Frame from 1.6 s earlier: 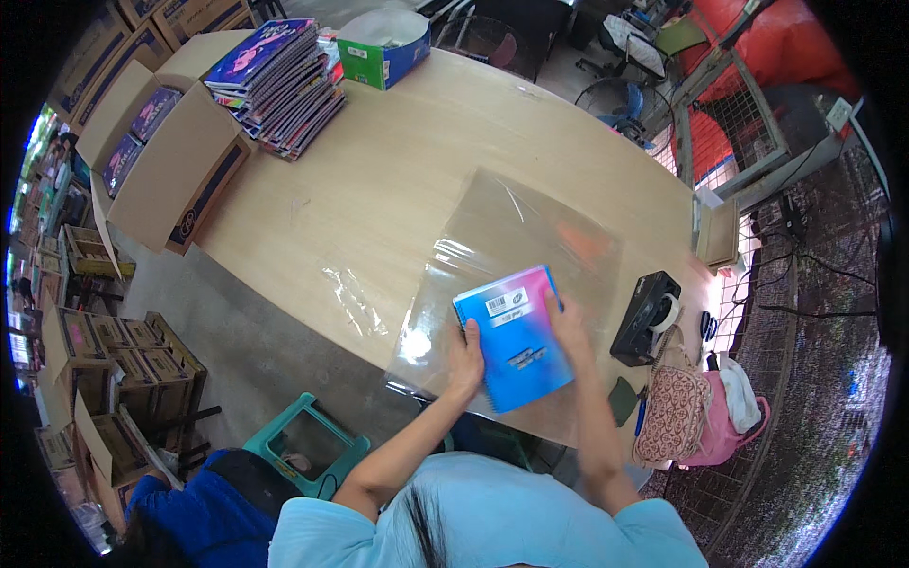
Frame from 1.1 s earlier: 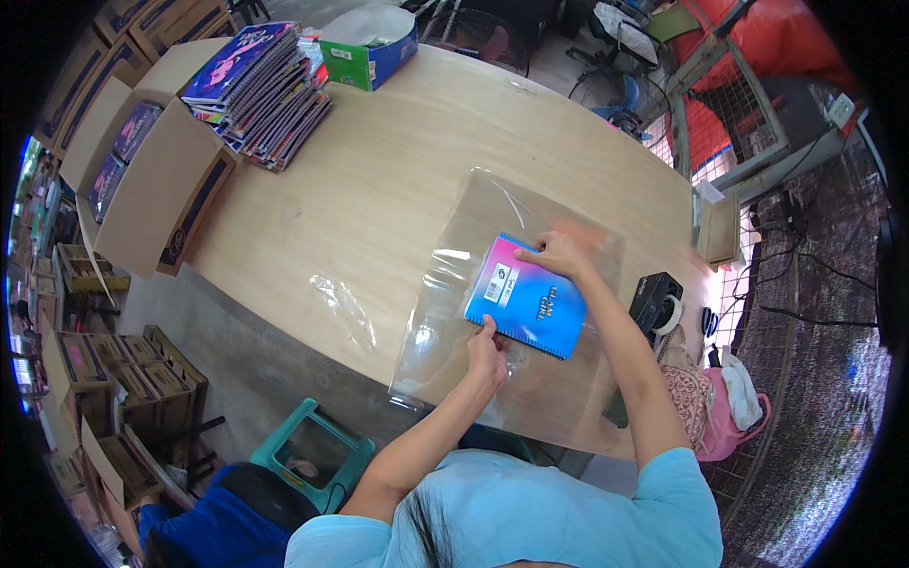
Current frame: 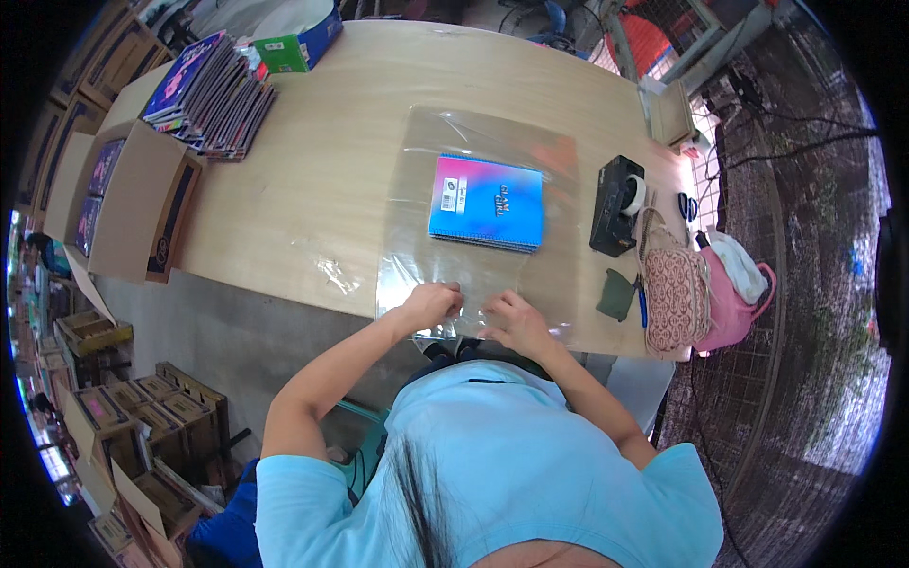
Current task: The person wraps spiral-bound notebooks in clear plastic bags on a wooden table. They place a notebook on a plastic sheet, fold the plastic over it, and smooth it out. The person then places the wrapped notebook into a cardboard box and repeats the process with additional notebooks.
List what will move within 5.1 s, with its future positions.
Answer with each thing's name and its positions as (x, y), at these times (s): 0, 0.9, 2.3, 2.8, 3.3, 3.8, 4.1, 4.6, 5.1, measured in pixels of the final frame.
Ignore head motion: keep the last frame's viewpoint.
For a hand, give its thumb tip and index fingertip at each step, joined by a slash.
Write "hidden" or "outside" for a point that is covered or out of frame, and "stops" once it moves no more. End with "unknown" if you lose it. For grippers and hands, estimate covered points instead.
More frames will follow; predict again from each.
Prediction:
clear plastic wrapping sheet: (479, 234) (487, 211) (476, 186) (484, 197) (488, 197) stops
left hand: (451, 313)/(454, 309) (463, 227)/(470, 197) (511, 262)/(509, 217) (505, 263)/(513, 219) (502, 243)/(493, 207) (468, 246)/(484, 204) stops
right hand: (484, 330)/(488, 310) (586, 206)/(590, 204) (505, 138)/(494, 137) (497, 200)/(492, 196) (494, 212)/(493, 209) (506, 227)/(494, 204) (559, 213)/(556, 207) (629, 234)/(628, 241) (512, 203)/(520, 185)

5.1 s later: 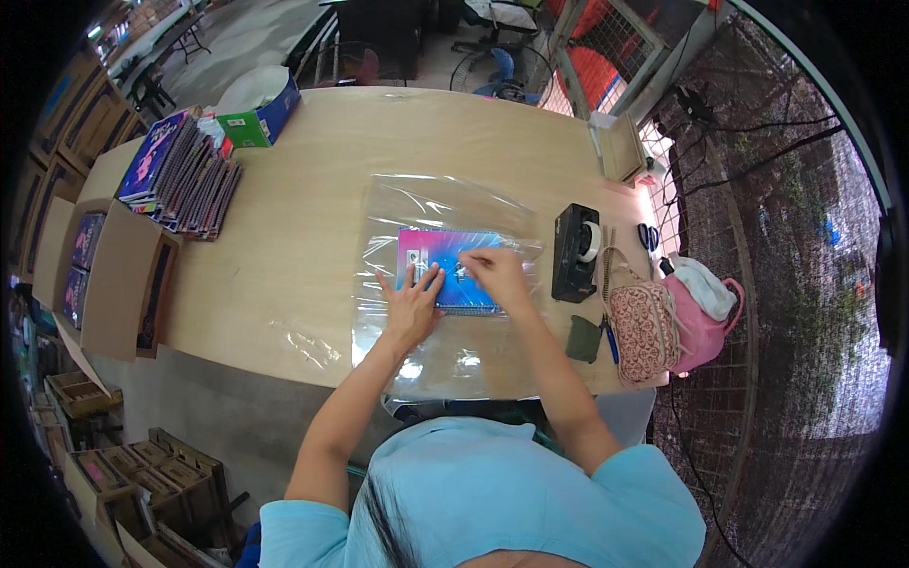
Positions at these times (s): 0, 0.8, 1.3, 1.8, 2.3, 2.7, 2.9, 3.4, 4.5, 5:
bundle of blue and pink spiral notebooks: (450, 270) (451, 273) (467, 305) (469, 311) (478, 306) (471, 310) (471, 317) (468, 302) (461, 287) (462, 286)
clear plastic wrapping sheet: (450, 268) (451, 273) (467, 305) (469, 311) (478, 306) (471, 310) (471, 317) (468, 302) (461, 287) (462, 286)
left hand: (439, 313)/(442, 272) (447, 311)/(441, 303) (459, 347)/(400, 306) (416, 348)/(411, 315) (414, 349)/(450, 315) (407, 350)/(464, 333) (425, 351)/(472, 335) (477, 352)/(482, 306) (473, 332)/(466, 286) (469, 329)/(478, 294)
right hand: (470, 269)/(476, 249) (429, 258)/(436, 213) (488, 324)/(525, 272) (548, 309)/(523, 308) (547, 300)/(533, 298) (490, 312)/(489, 303) (480, 318)/(483, 308) (468, 240)/(469, 230) (529, 277)/(537, 241) (486, 263)/(504, 188)

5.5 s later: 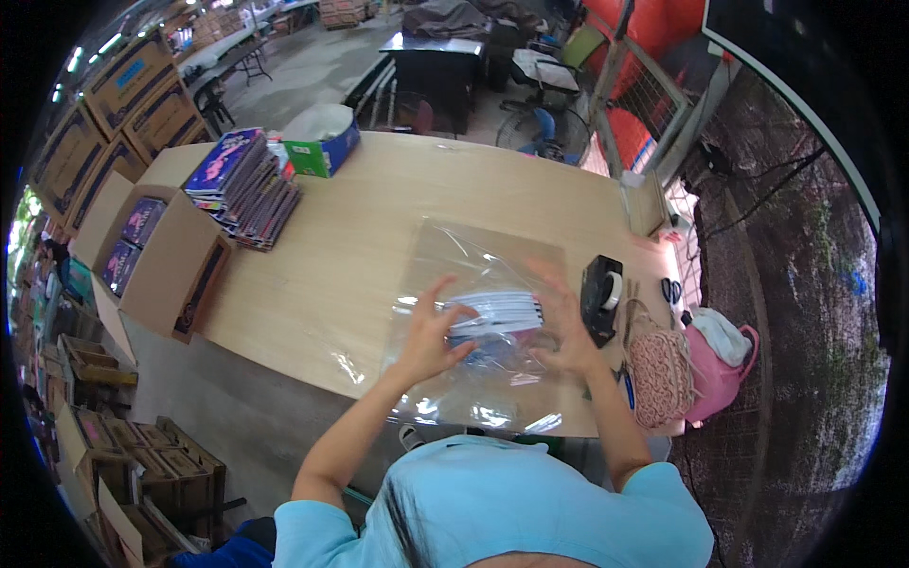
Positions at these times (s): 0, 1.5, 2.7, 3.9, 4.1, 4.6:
bundle of blue and pink spiral notebooks: (491, 321) (497, 327) (505, 322) (483, 335) stops
clear plastic wrapping sheet: (491, 321) (497, 327) (504, 322) (483, 335) stops
left hand: (473, 346)/(471, 302) (473, 329)/(482, 299) (489, 339)/(499, 297) (452, 318)/(451, 299) (454, 283)/(449, 276) (461, 381)/(465, 345)
right hand: (537, 337)/(542, 306) (503, 356)/(494, 346) (498, 343)/(499, 349) (518, 372)/(514, 365) (541, 369)/(539, 369) (558, 368)/(549, 358)

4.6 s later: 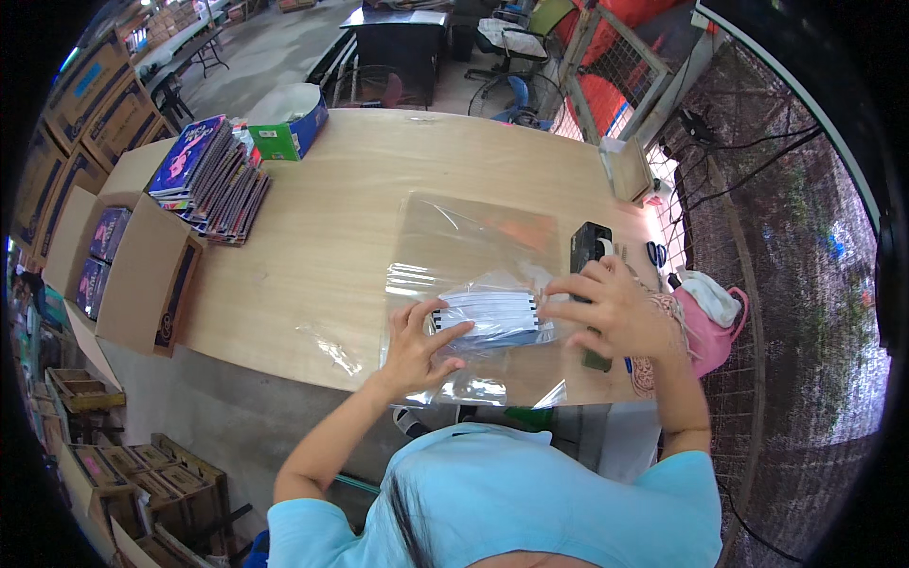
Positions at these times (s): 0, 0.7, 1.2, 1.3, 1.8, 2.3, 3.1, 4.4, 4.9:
left hand: (467, 364)/(467, 326) (446, 383)/(494, 340) (452, 398)/(461, 355) (463, 366)/(475, 315) (438, 372)/(471, 322) (435, 370)/(468, 323) (454, 353)/(479, 316) (462, 301)/(449, 295) (456, 300)/(460, 297)
right hand: (571, 344)/(562, 334) (485, 320)/(484, 304) (472, 313)/(492, 225) (470, 306)/(487, 227) (604, 280)/(608, 286) (599, 286)/(598, 295) (471, 293)/(483, 221) (502, 303)/(511, 293) (503, 305)/(499, 289)

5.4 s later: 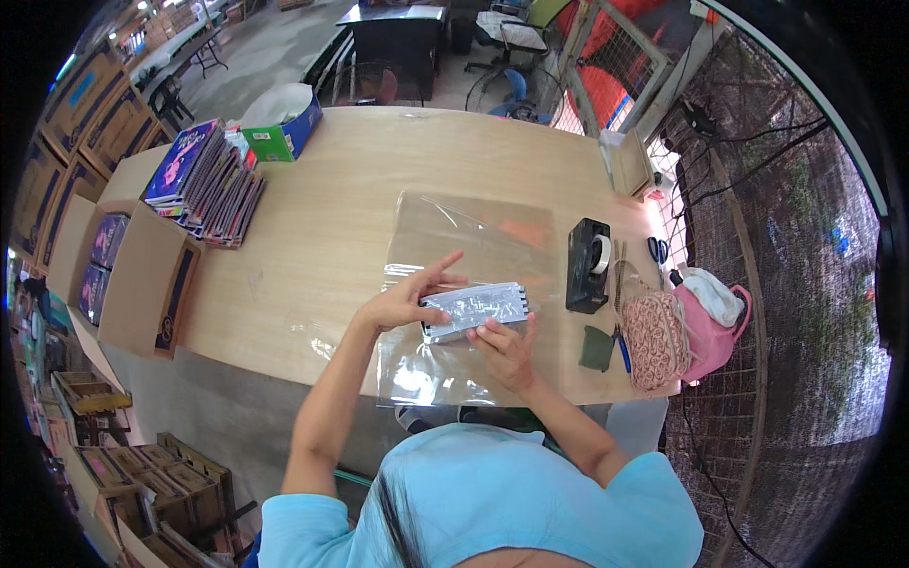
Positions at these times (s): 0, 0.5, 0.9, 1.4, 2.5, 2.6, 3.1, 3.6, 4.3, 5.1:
bundle of blue and pink spiral notebooks: (476, 311) (483, 300) (484, 301) (484, 304) (115, 306) (108, 306) (100, 299) stops
clear plastic wrapping sheet: (476, 311) (483, 300) (484, 301) (484, 304) (115, 306) (108, 306) (100, 299) stops
tall stack of spiral notebooks: (212, 189) (212, 189) (212, 189) (212, 189) (212, 189) (212, 189) (205, 189) (212, 191) (237, 202) (315, 184)
bundle of blue and pink spiral notebooks: (180, 160) (180, 160) (180, 160) (180, 160) (180, 160) (180, 160) (209, 157) (224, 158) (235, 187) (332, 160)
left hand: (455, 316)/(461, 263) (461, 320)/(472, 278) (461, 322)/(468, 276) (477, 328)/(472, 285) (70, 414)/(81, 382) (83, 377)/(93, 349) (179, 144)/(187, 155) (216, 261)/(214, 253) (239, 281)/(241, 287) (274, 216)/(292, 218)
right hand: (480, 345)/(470, 336) (601, 280)/(601, 285) (565, 309)/(561, 314) (488, 332)/(489, 336) (129, 300)/(136, 266) (125, 293)/(123, 262) (205, 150)/(236, 153) (265, 147)/(285, 164) (260, 179)/(261, 198) (352, 181)/(335, 196)

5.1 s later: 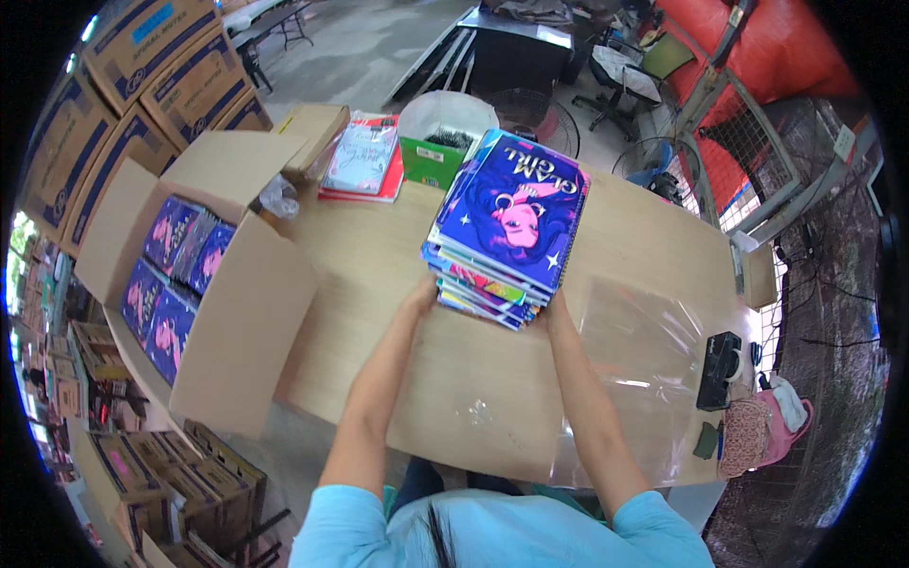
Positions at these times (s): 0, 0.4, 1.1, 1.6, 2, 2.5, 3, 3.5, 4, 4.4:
bundle of blue and pink spiral notebooks: (513, 210) (509, 198) (537, 205) (609, 198) (706, 353) (697, 405) (675, 412) (672, 415) (667, 399) (645, 389)
left hand: (431, 260)/(446, 263) (474, 173)/(464, 196) (516, 202)/(485, 201) (608, 209)/(553, 176) (699, 426)/(778, 423) (691, 434)/(679, 379) (664, 434)/(640, 380) (654, 435)/(639, 391) (657, 422)/(628, 386) (617, 409)/(617, 408)
right hand: (550, 251)/(518, 258) (550, 209)/(539, 212) (565, 219)/(552, 217) (636, 229)/(614, 213) (744, 360)/(713, 331) (693, 433)/(703, 381) (684, 432)/(688, 388) (686, 436)/(714, 387) (673, 411)/(672, 393) (646, 360)/(651, 355)

